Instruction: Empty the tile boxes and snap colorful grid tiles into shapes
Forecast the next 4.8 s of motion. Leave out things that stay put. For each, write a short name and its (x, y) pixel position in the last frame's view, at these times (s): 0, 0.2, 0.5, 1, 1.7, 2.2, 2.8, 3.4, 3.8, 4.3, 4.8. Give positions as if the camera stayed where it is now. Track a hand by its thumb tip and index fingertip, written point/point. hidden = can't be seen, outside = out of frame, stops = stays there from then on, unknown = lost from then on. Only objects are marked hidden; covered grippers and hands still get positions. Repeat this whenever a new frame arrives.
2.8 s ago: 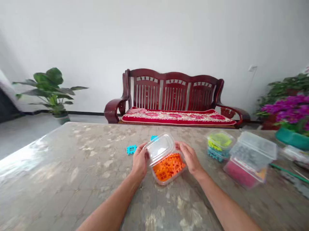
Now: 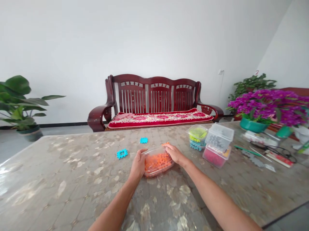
right hand: (166, 149)/(160, 147) (166, 148)/(161, 148) (167, 150)/(162, 149) (166, 151)/(162, 149) (168, 151)/(161, 151) (170, 153)/(164, 153) (173, 158)/(168, 155) (171, 161)/(168, 154) (167, 161)/(166, 151) (166, 161)/(167, 152) unknown

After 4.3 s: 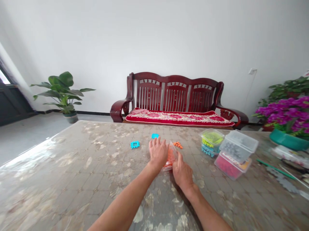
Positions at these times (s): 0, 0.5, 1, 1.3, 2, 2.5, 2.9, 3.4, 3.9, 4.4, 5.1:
clear lidded box of orange tiles: (168, 157) (168, 157) (171, 157) (171, 158) (169, 157) (170, 159) (169, 158) (174, 157) (186, 157) stops
left hand: (168, 145)/(165, 142) (173, 153)/(173, 152) (175, 156)/(178, 151) (175, 154)/(174, 155) (157, 151)/(156, 145) (158, 154)/(151, 148) (159, 152)/(155, 145) (167, 154)/(158, 145) (176, 159)/(178, 154) (174, 157)/(176, 153) (174, 156)/(175, 152)

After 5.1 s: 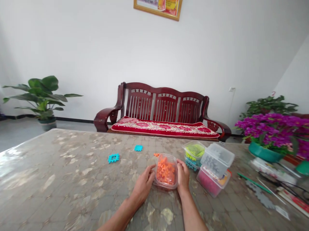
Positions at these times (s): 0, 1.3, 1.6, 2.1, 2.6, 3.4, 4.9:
clear lidded box of orange tiles: (166, 171) (154, 159) (159, 152) stops
clear lidded box for green tiles: (195, 151) (195, 151) (195, 151) (195, 151) (195, 151) (156, 155) (139, 161)
bunch of lime green grid tiles: (194, 152) (194, 152) (194, 152) (194, 152) (195, 151) (155, 156) (138, 162)
left hand: (154, 172)/(157, 167) (155, 173)/(162, 165) (155, 161)/(162, 157) (183, 146)/(181, 146) (188, 147)/(186, 147) (148, 162)/(144, 168) (141, 161)/(141, 157)
right hand: (179, 163)/(176, 160) (168, 167)/(164, 164) (169, 166)/(165, 163) (174, 163)/(171, 162) (173, 163)/(169, 164) (168, 161)/(162, 155) (145, 183)/(148, 167)

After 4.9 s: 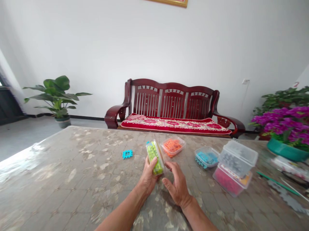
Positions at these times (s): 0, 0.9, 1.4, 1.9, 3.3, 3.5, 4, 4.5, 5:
clear lidded box for green tiles: (155, 157) (156, 158) (156, 157) (158, 157) (158, 155) (158, 156) (158, 153) (161, 153) (162, 159)
bunch of lime green grid tiles: (154, 158) (155, 159) (155, 158) (157, 157) (157, 155) (158, 156) (156, 153) (160, 153) (161, 160)
left hand: (157, 158)/(155, 153) (160, 158)/(153, 152) (160, 157)/(150, 152) (161, 156)/(153, 151) (163, 157)/(149, 149) (163, 157)/(150, 149) (163, 158)/(149, 147) (166, 163)/(152, 147) (164, 164)/(155, 146)
right hand: (163, 179)/(164, 164) (171, 167)/(167, 168) (172, 168)/(166, 166) (172, 168)/(166, 168) (173, 173)/(168, 170) (173, 173)/(168, 170) (171, 170)/(166, 164) (173, 173)/(170, 174) (179, 172)/(176, 171)

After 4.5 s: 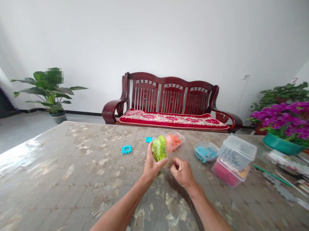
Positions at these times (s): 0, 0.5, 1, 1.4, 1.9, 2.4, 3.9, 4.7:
clear lidded box for green tiles: (161, 148) (162, 154) (159, 151) (157, 146) (156, 144) (163, 148) (162, 149) (167, 157)
bunch of lime green grid tiles: (160, 148) (162, 155) (163, 154) (163, 157) (164, 158) (167, 160) stops
left hand: (166, 158)/(152, 142) (165, 159)/(155, 142) (162, 157)/(148, 139) (157, 153)/(147, 136) (157, 150)/(145, 135) (166, 159)/(151, 137) (169, 160)/(162, 143) (163, 157)/(160, 150)
right hand: (173, 167)/(170, 168) (178, 166)/(176, 166) (177, 166)/(172, 162) (179, 163)/(175, 157) (181, 162)/(178, 156) (181, 160)/(178, 153) (174, 167)/(170, 156) (178, 160)/(180, 151)

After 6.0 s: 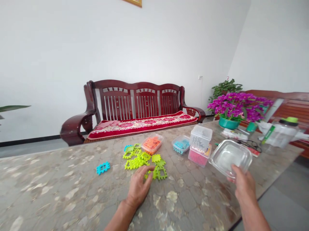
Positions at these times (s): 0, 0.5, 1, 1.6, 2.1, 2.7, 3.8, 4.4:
clear lidded box of orange tiles: (152, 144) (152, 144) (152, 144) (151, 144) (143, 157) (146, 155) (140, 160) (138, 159)
clear lidded box for green tiles: (231, 158) (223, 161) stops
bunch of lime green grid tiles: (142, 160) (137, 161) (124, 159) (117, 162) stops
left hand: (152, 173)/(155, 170) (155, 179)/(159, 170) (134, 171)/(138, 161) (141, 174)/(149, 172) (136, 161)/(134, 154) (146, 169)/(147, 156) (142, 159)/(138, 157) (143, 157)/(129, 156)
right hand: (229, 163)/(231, 164) (230, 165)/(228, 167) (189, 161)/(186, 156) (150, 150)/(149, 148) (151, 157)/(146, 157) (148, 161)/(149, 156) (152, 158)/(146, 156) (153, 159)/(146, 156)

